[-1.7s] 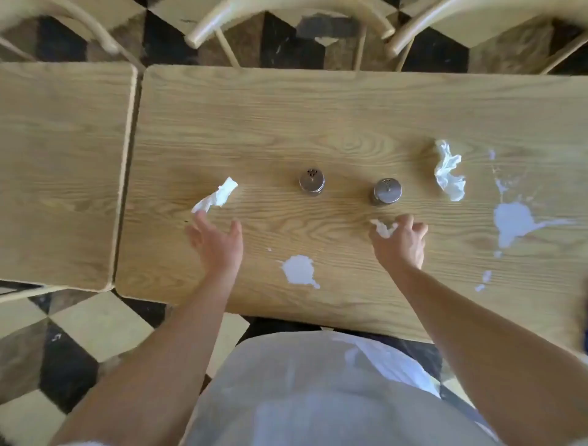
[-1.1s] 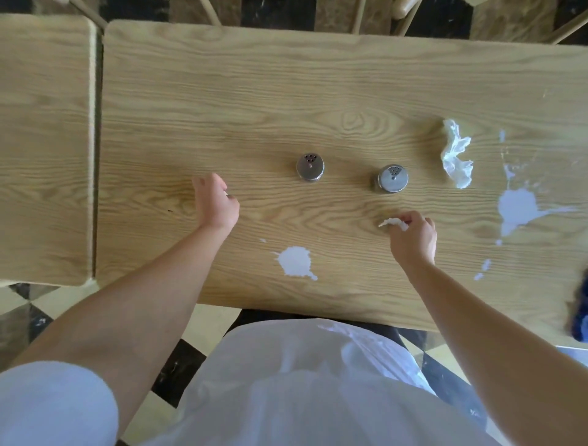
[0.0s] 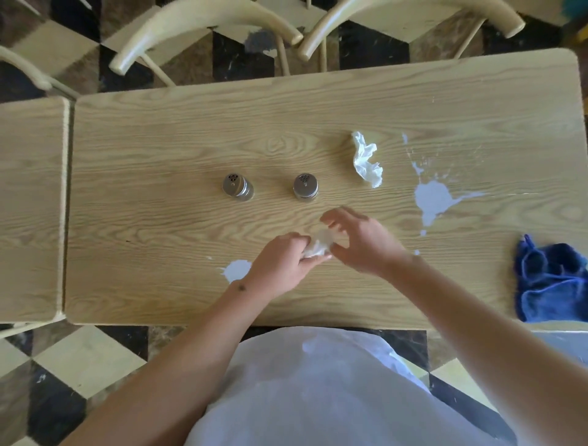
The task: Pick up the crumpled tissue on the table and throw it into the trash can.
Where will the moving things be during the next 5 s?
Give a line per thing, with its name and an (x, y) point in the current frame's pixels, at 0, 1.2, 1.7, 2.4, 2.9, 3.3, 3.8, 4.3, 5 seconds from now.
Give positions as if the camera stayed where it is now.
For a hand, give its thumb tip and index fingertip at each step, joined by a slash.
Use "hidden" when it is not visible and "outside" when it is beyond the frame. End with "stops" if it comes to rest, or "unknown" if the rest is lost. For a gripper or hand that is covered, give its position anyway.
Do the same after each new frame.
small twisted white tissue: hidden (298, 321) (315, 353) (400, 411) (491, 441) outside outside outside outside
small crumpled white tissue: (319, 245) (298, 319) (315, 349) (397, 406) (487, 436) outside outside outside outside
large crumpled white tissue: (366, 160) hidden hidden hidden outside outside outside outside outside
left hand: (326, 254)/(305, 259) (304, 325)/(304, 324) (306, 366)/(324, 349) (397, 421)/(404, 418) outside outside outside outside outside
right hand: (330, 243)/(322, 222) (407, 291)/(406, 299) (410, 436)/(411, 434) outside outside outside outside outside outside

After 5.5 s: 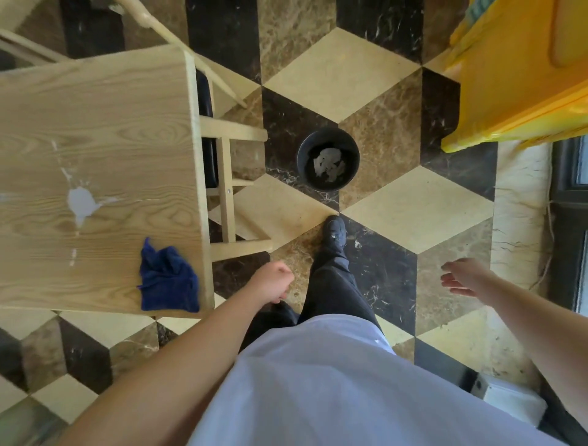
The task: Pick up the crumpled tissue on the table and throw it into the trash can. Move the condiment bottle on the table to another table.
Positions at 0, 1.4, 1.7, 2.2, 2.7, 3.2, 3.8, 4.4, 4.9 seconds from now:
left hand: (290, 275)/(295, 276) outside outside (76, 408)/(85, 407) (11, 369)/(16, 371) outside outside outside outside
right hand: (445, 270)/(445, 275) (190, 374)/(199, 368) (154, 344)/(165, 343) (98, 327)/(92, 336) (94, 322)/(101, 328) (24, 307)/(26, 302) outside outside outside

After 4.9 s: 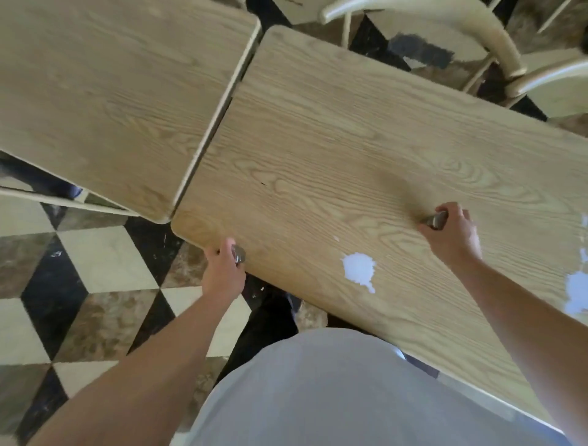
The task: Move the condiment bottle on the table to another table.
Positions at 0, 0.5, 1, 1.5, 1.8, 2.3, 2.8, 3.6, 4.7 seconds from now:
metal shaker with large holes: (237, 255) (148, 302) (83, 321) (45, 263) (32, 195) (69, 124) (100, 83) (76, 80) (74, 83)
metal shaker with fine holes: (436, 221) (236, 239) (154, 223) (104, 165) (102, 136) (117, 145) (122, 97) (129, 103) (128, 104)
left hand: (241, 263)/(236, 246) (151, 304)/(140, 289) (88, 324)/(73, 313) (45, 269)/(43, 250) (30, 203)/(34, 185) (54, 134)/(72, 119) (98, 85)/(106, 67) (78, 92)/(77, 66) (88, 172)/(107, 161)
right hand: (422, 227)/(437, 211) (224, 248)/(232, 230) (144, 236)/(144, 218) (90, 173)/(98, 154) (86, 145)/(97, 135) (105, 145)/(113, 137) (110, 96)/(128, 77) (106, 100)/(144, 94) (93, 261)/(100, 263)

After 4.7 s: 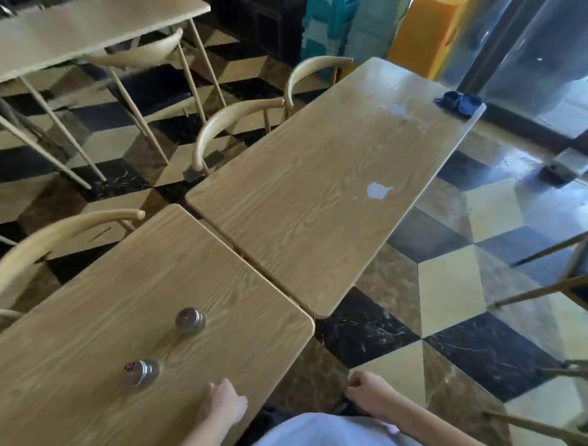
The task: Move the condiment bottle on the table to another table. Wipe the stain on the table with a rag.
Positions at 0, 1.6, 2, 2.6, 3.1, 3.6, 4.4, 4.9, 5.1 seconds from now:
blue rag: (459, 103) (459, 103) (459, 103) (459, 103) (459, 103) (458, 101) (439, 101) (367, 72) (362, 71)
left hand: (239, 395)/(227, 381) (458, 216)/(461, 218) (453, 205)/(459, 205) (462, 190)/(467, 190) (438, 149)/(442, 150) (442, 149)/(420, 148) (385, 126)/(372, 120) stops
right hand: (347, 392)/(347, 395) (576, 289)/(570, 291) (556, 215)/(557, 220) (572, 179)/(571, 184) (487, 121)/(489, 124) (463, 103)/(452, 100) (438, 102)/(427, 98) (365, 72)/(358, 67) (356, 68)/(349, 67)

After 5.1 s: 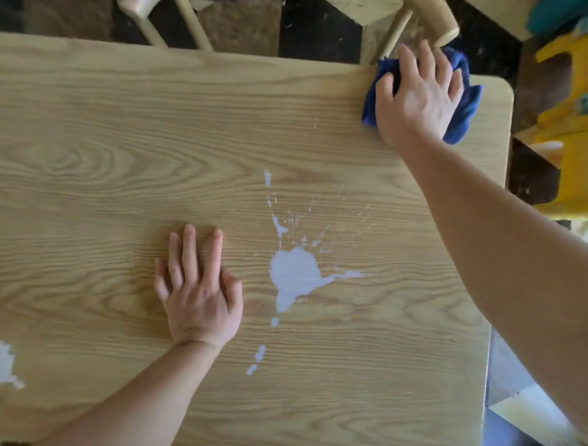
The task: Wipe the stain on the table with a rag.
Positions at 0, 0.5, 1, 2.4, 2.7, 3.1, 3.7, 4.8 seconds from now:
blue rag: (423, 94) (425, 270) (407, 168) (402, 296) (367, 227) (315, 135) (324, 331) (242, 390)
left hand: (223, 276)/(210, 234) (224, 278)/(211, 236) (226, 275)/(211, 235) (225, 277)/(212, 236) (224, 275)/(210, 235) (223, 276)/(210, 236) (221, 281)/(207, 237) (155, 358)/(152, 319)
right hand: (392, 75)/(404, 49) (400, 269)/(429, 244) (377, 158)/(410, 136) (366, 290)/(405, 269) (330, 232)/(342, 201) (273, 151)/(280, 118) (302, 364)/(287, 326) (200, 418)/(213, 378)

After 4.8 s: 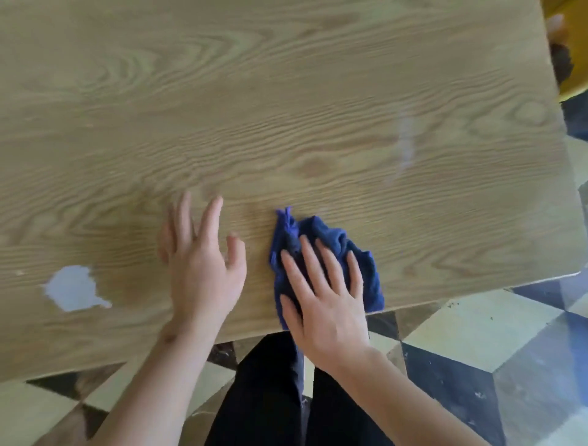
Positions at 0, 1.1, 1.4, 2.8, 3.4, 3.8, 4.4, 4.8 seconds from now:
blue rag: (322, 269) (257, 154) (393, 185) (434, 185) (291, 276) (109, 258) outside outside
left hand: (230, 236)/(216, 201) (226, 269)/(209, 233) (225, 269)/(208, 233) (218, 273)/(199, 232) (209, 272)/(205, 237) outside outside outside
right hand: (289, 293)/(291, 255) (223, 184)/(222, 147) (372, 222)/(361, 181) (399, 220)/(396, 178) (242, 310)/(266, 262) (76, 273)/(101, 231) outside outside

